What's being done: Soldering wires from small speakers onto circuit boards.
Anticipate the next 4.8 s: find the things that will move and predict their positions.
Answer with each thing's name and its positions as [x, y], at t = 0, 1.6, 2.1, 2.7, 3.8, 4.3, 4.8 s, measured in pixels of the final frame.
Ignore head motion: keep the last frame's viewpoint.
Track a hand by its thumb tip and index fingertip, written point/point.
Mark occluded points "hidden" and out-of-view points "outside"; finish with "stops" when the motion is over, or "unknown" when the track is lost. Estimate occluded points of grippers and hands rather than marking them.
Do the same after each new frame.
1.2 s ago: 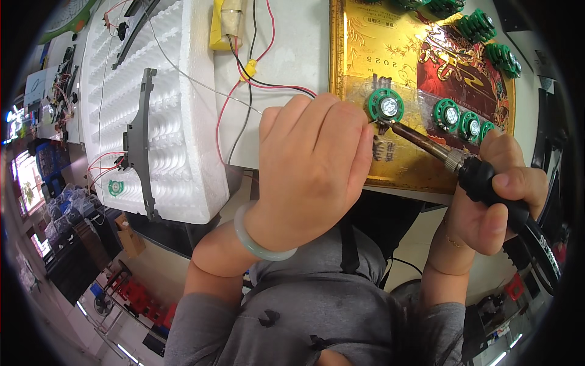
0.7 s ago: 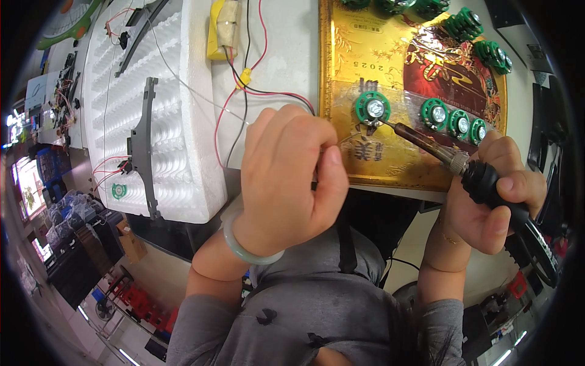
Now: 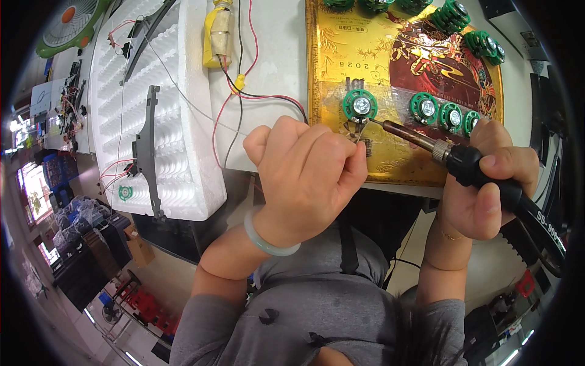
black soldering iron: [468, 167] [466, 164] [493, 174] [485, 151] [486, 146] [492, 156] [482, 150]
gray plastic piece with wired circuit board: [142, 38] [142, 38] [142, 38] [142, 38] [142, 38] [107, 43] [44, 97]
thin silver solder wire: [187, 101] [191, 97] [98, 150] [92, 167] hidden hidden hidden
left hand: [346, 147]/[349, 154] [347, 142]/[350, 150] [202, 245]/[184, 247] [74, 177]/[74, 171] [60, 64]/[59, 56] [122, 21]/[118, 33] [98, 32]/[105, 33]
right hand: [486, 196]/[490, 164] [485, 197]/[489, 163] [505, 198]/[504, 169] [499, 170]/[499, 148] [497, 162]/[501, 143] [502, 174]/[503, 155] [492, 167]/[492, 147]

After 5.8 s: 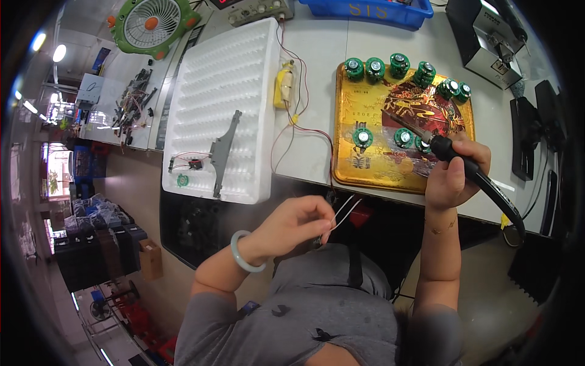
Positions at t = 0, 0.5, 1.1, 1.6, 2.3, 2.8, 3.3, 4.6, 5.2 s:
black soldering iron: [446, 150] [426, 151] [408, 155] [406, 154] [409, 155] [426, 157] [424, 158] [415, 155] [415, 155]
gray plastic piece with wired circuit board: [320, 238] [338, 174] [353, 170] [357, 167] [357, 167] [358, 167] [355, 167] hidden [363, 166]
left hand: [330, 229]/[332, 229] [344, 167]/[340, 167] [342, 164]/[339, 164] [341, 162]/[338, 164] unknown
right hand: [454, 161]/[460, 144] [445, 165]/[448, 151] [424, 171]/[435, 154] [420, 167]/[430, 150] [424, 165]/[429, 151] [443, 172]/[442, 153] [443, 170]/[443, 153] [429, 166]/[436, 148] [429, 166]/[436, 148]

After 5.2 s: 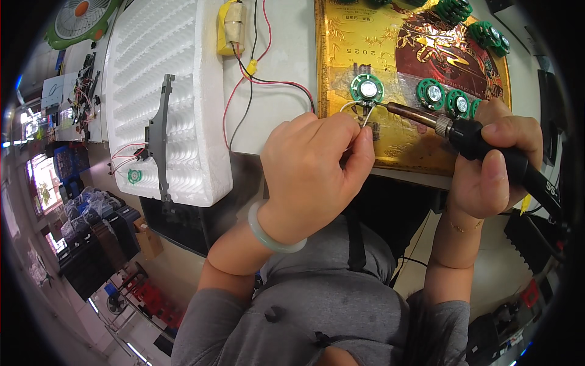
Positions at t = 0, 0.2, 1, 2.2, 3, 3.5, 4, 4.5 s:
yellow taped power tester with leads: [231, 28] [231, 28] [231, 28] [231, 28] [231, 28] [231, 28] [241, 22] hidden
gray plastic piece with wired circuit board: [361, 123] [361, 123] [360, 122] [334, 138] [320, 179] [323, 184] [308, 206] [336, 230]
left hand: [354, 134]/[345, 144] [354, 134]/[345, 144] [353, 133]/[345, 143] [343, 134]/[333, 143] [311, 153]/[328, 108] [305, 211]/[318, 168] [322, 222]/[340, 198] [325, 237]/[355, 205]

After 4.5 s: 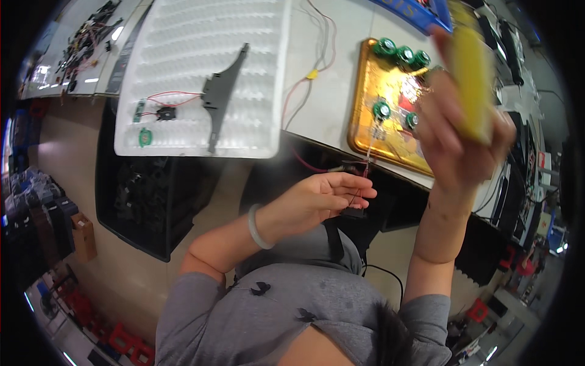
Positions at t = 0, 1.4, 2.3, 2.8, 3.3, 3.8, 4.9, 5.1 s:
yellow taped power tester with leads: [470, 78] [394, 234] [357, 233] [354, 229] [354, 231] [353, 231] [362, 233] [361, 249]
small green round speaker: [381, 111] [381, 111] [381, 111] [381, 111] [381, 111] [381, 111] [382, 146] [391, 145]
gray plastic piece with wired circuit board: [356, 201] [391, 195] [357, 180] [360, 173] [358, 173] [360, 171] [400, 174] [405, 176]
left hand: [351, 205]/[369, 184] [384, 211]/[392, 204] [366, 174]/[354, 174] [366, 168]/[362, 175] [364, 169]/[362, 169] [372, 170]/[362, 172] [388, 166]/[385, 166] [387, 198]/[372, 195]
right hand: [492, 103]/[436, 36] [405, 236]/[377, 229] [357, 246]/[351, 220] [353, 243]/[348, 217] [353, 244]/[348, 217] [353, 245]/[346, 217] [365, 251]/[354, 217] [363, 269]/[354, 231]

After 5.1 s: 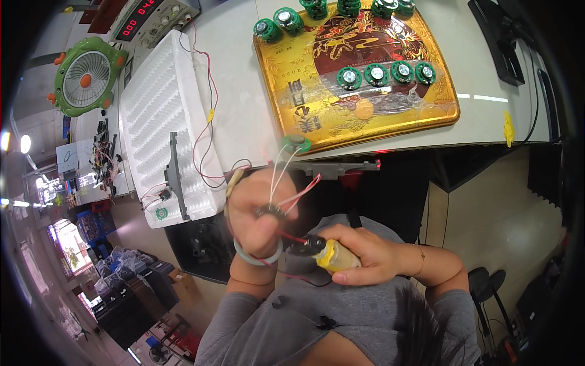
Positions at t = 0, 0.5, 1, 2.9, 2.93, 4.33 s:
yellow taped power tester with leads: [338, 258] [334, 277] [335, 275] [335, 269] [337, 267] [220, 75]
small green round speaker: [295, 145] [295, 203] [302, 200] [302, 195] [306, 193] [269, 217]
gray plastic piece with wired circuit board: [325, 171] [319, 224] [318, 230] [310, 223] [308, 220] [259, 238]
left hand: [276, 221]/[288, 213] [262, 286]/[283, 274] [264, 284]/[283, 276] [265, 276]/[282, 265] [267, 273]/[285, 261] [249, 257]/[256, 235]
right hand: [335, 282]/[314, 244] [332, 297]/[309, 269] [332, 295]/[311, 268] [334, 291]/[312, 260] [335, 290]/[313, 258] [220, 95]/[228, 75]

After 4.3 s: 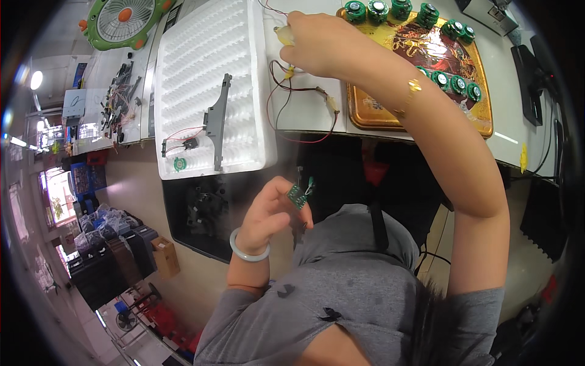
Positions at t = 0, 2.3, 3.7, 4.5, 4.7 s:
yellow taped power tester with leads: [286, 36] [307, 40] stops
gray plastic piece with circuit board and speaker: [215, 122] [205, 120] [348, 166] [360, 188] [361, 197]
left hand: [287, 221]/[294, 200] [160, 146]/[161, 140] [343, 217]/[354, 190] [374, 200]/[373, 193] [374, 206]/[371, 199]

